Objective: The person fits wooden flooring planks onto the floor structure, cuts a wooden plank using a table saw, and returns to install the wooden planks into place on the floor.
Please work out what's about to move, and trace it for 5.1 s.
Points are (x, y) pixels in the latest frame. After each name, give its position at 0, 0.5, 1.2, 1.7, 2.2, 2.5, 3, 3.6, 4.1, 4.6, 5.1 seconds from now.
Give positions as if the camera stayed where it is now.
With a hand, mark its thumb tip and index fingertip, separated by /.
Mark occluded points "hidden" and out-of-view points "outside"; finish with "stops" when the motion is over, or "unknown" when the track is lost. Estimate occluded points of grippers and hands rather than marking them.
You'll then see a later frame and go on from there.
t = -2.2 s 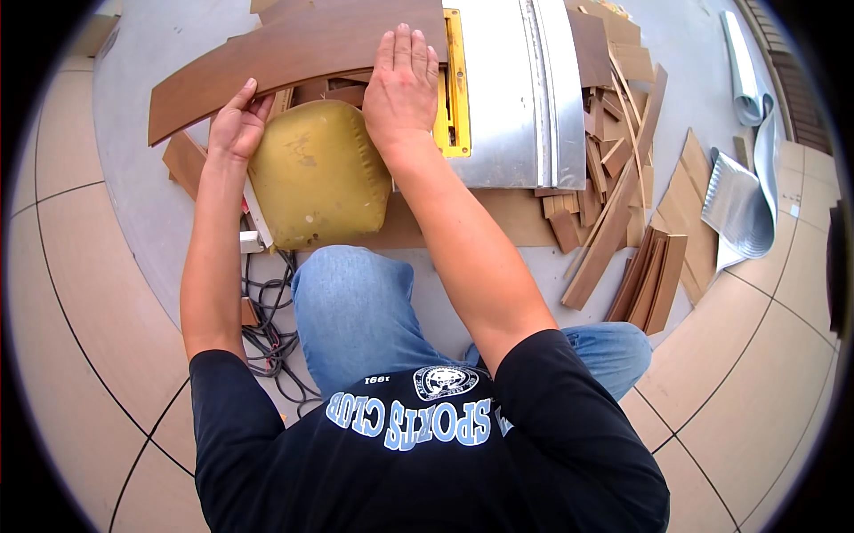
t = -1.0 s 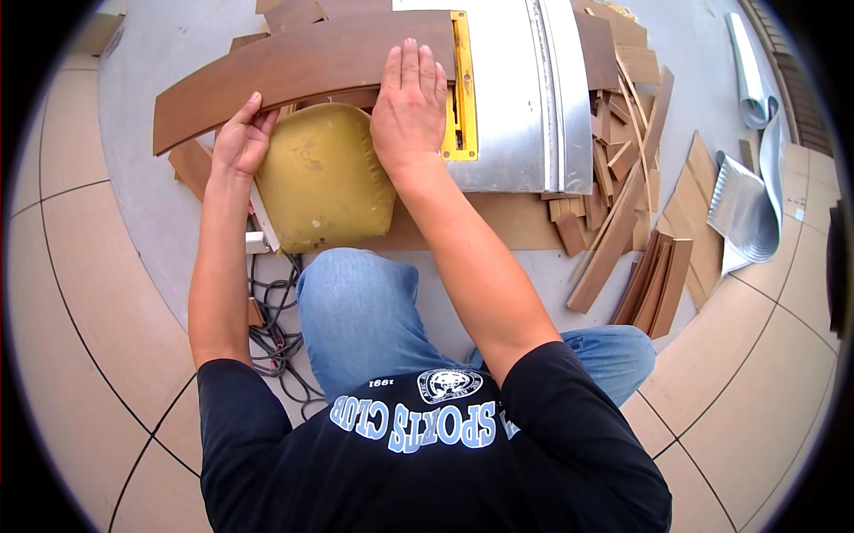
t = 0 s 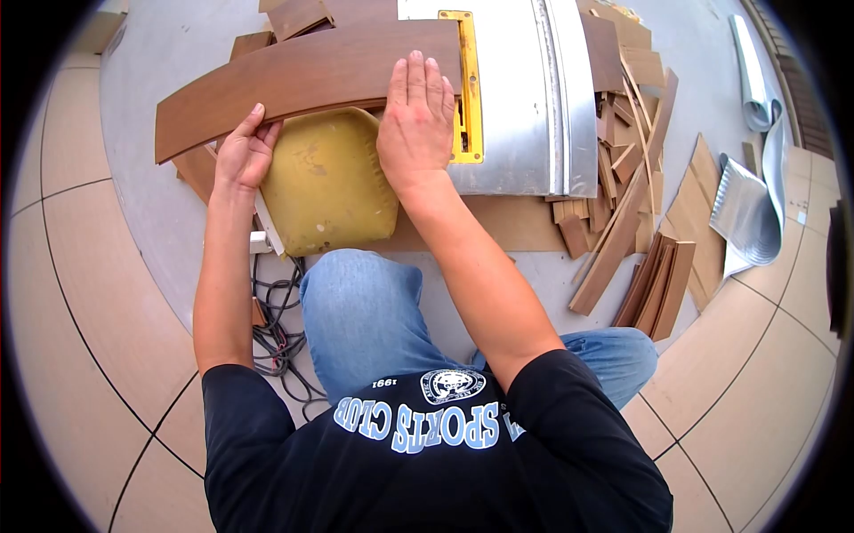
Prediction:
long brown flooring plank: (307, 73) (307, 79) (307, 86) (307, 90) (308, 94) (308, 95) (307, 93) (307, 78) (308, 86) stops

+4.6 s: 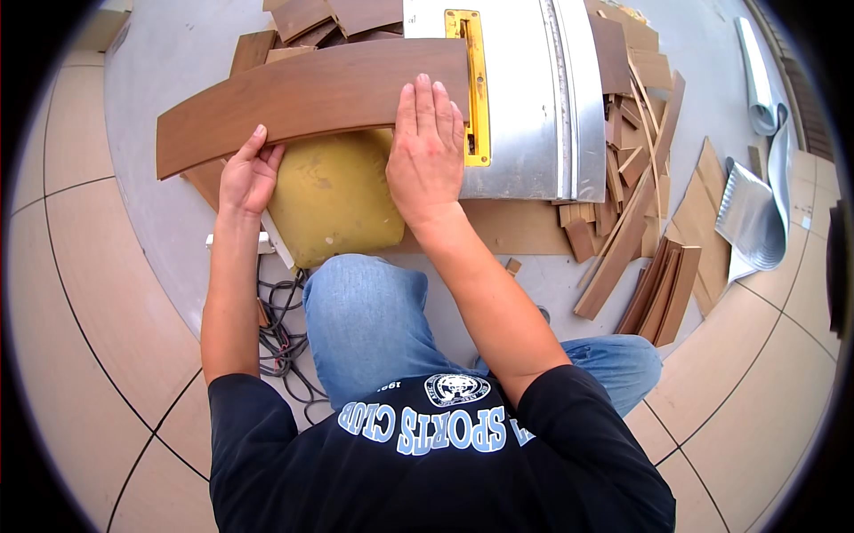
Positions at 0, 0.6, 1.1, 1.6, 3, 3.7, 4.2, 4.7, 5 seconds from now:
long brown flooring plank: (311, 92) (309, 88) (306, 85) (310, 48) (311, 47) (312, 60) (310, 71) (309, 77) (309, 79)

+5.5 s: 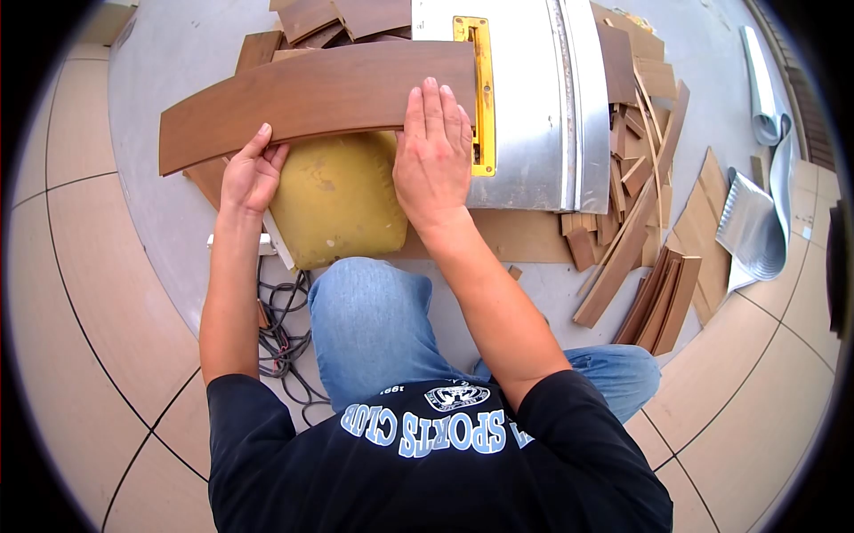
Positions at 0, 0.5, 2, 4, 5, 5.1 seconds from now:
long brown flooring plank: (316, 91) (316, 98) (312, 108) (252, 124) (241, 307) (235, 311)
left hand: (263, 129)/(267, 120) (263, 135)/(267, 126) (258, 143)/(262, 133) (83, 272)/(89, 248) (230, 310)/(240, 312) (231, 319)/(238, 321)
right hand: (413, 133)/(420, 91) (404, 141)/(419, 100) (400, 148)/(413, 109) (425, 275)/(403, 273) outside outside

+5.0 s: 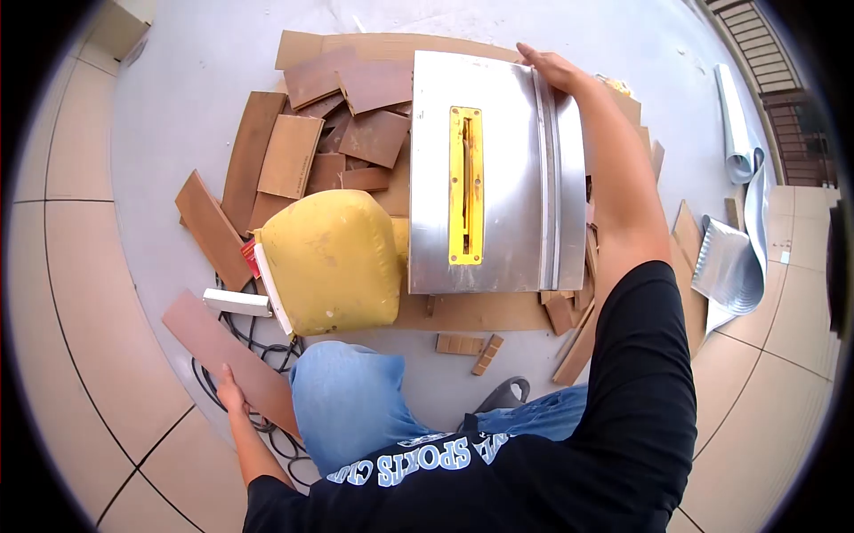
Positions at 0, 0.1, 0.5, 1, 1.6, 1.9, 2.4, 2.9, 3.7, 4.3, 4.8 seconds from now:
long brown flooring plank: (233, 362) (228, 366) (227, 415) outside outside outside outside outside outside outside outside
left hand: (223, 364)/(232, 367) (224, 374)/(230, 375) (232, 441)/(221, 433) unknown
right hand: (515, 49)/(530, 60) (502, 52)/(519, 69) (635, 163)/(616, 163) outside unknown

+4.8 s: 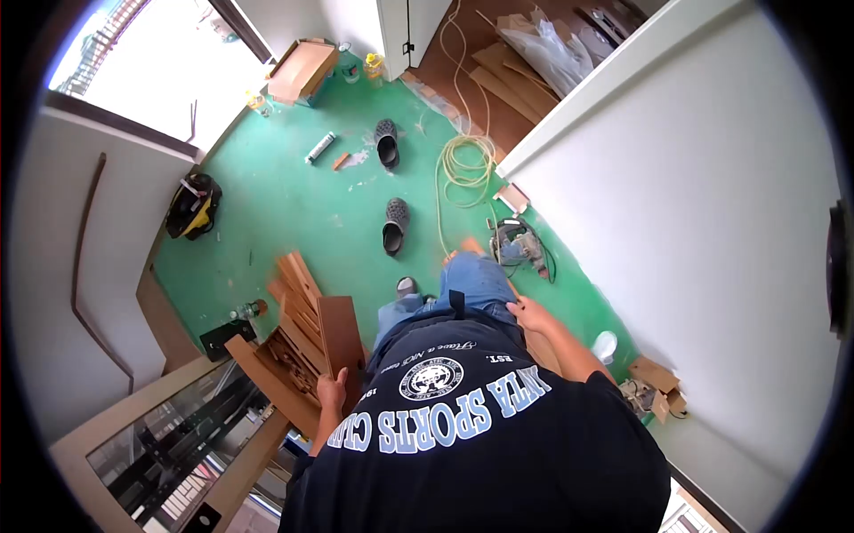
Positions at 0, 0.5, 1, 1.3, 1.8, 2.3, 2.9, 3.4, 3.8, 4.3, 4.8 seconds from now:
long brown flooring plank: (343, 353) (350, 100) outside outside outside outside outside outside outside outside outside
left hand: (346, 371)/(337, 380) (362, 70)/(354, 72) outside outside outside outside outside outside outside outside outside
right hand: (509, 305)/(514, 305) (518, 127)/(500, 151) (525, 85)/(521, 102) (524, 56)/(521, 67) (557, 17)/(553, 25) outside outside outside outside outside outside

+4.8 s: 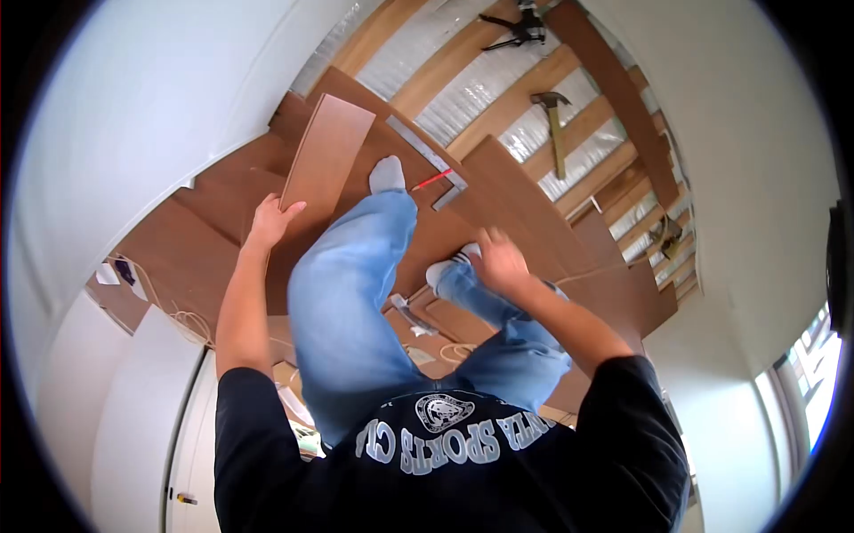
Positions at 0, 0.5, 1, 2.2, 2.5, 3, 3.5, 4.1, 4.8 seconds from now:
long brown flooring plank: (310, 189) (339, 198) (346, 193) stops
metal try square with red pencil: (435, 164) (428, 154) (448, 93) (459, 51) (457, 52) (396, 58) stops
short brown plank piece: hidden hidden (302, 203) (313, 76) (311, 78) (315, 79) (315, 83) (317, 84) (359, 45)
left hand: (303, 206)/(290, 203) (327, 201)/(321, 208) (308, 211)/(307, 209) (321, 91)/(300, 83) (309, 96)/(295, 100) (306, 94)/(300, 97) (301, 96)/(295, 99) (302, 97)/(296, 100) (334, 56)/(333, 53)
right hand: (470, 259)/(477, 243) (433, 172)/(433, 138) (455, 109)/(454, 85) (467, 66)/(468, 46) (468, 66)/(469, 46) (341, 60)/(345, 51) (325, 64)/(331, 60) (325, 66)/(330, 60) (370, 34)/(373, 35)

